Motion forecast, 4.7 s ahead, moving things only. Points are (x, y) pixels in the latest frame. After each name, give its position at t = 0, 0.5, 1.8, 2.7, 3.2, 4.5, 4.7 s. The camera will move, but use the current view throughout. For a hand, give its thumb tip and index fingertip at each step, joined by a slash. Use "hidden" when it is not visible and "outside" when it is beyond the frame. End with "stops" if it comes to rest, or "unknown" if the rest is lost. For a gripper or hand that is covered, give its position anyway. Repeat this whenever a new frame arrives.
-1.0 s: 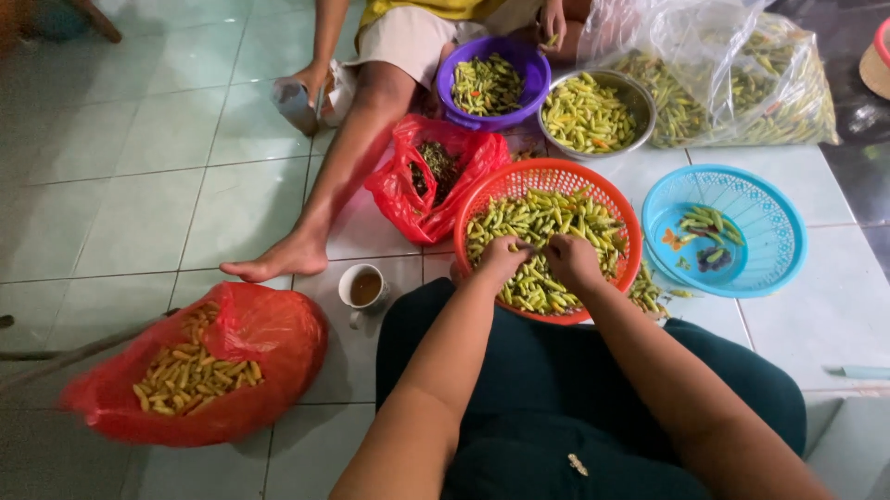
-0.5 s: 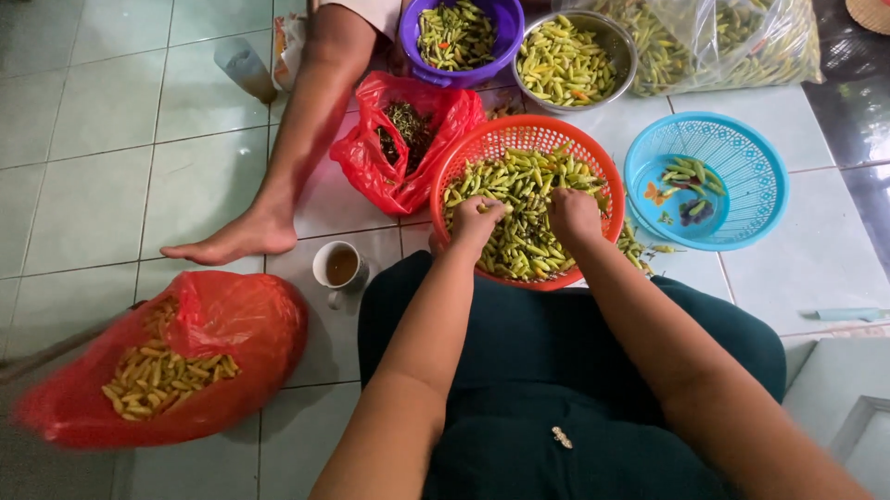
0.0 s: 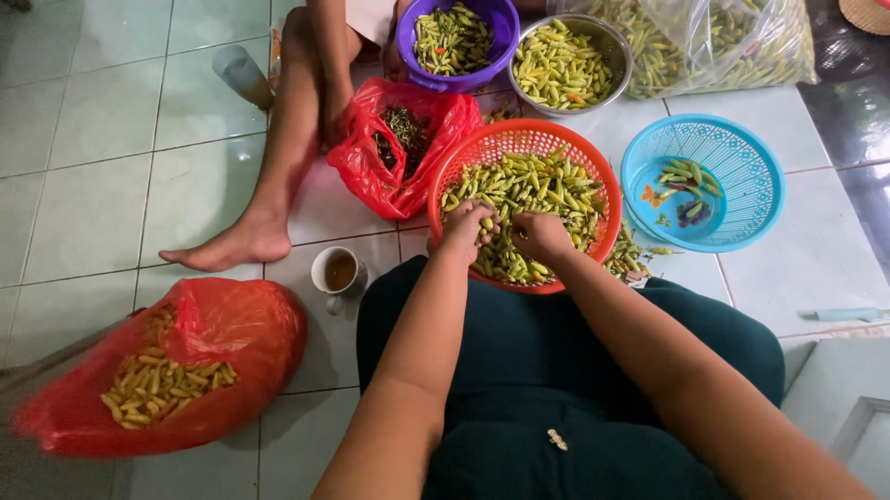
small green chili pepper: (489, 222) (512, 219) (513, 222) (495, 223) (490, 217) stops
left hand: (490, 207)/(487, 207) (516, 227)/(509, 223) (523, 235)/(513, 225) (496, 209)/(494, 200) (495, 211)/(488, 219) (493, 200)/(488, 204) (494, 201)/(487, 197)
right hand: (515, 234)/(517, 231) (521, 217)/(526, 219) (523, 220)/(524, 219) (507, 243)/(506, 241) (504, 228)/(510, 226) (521, 218)/(526, 204) (511, 228)/(508, 213)

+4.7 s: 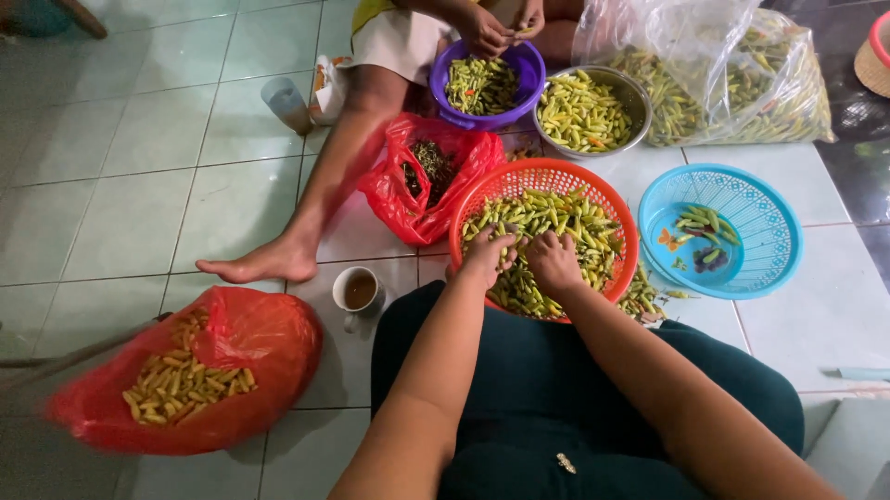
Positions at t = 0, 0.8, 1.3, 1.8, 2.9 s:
small green chili pepper: (506, 244) (510, 244) (506, 244) (528, 236) (511, 240)
right hand: (531, 259)/(529, 244) (532, 236)/(536, 238) (523, 267)/(523, 262) (532, 241)/(535, 235) (556, 240)/(553, 230)

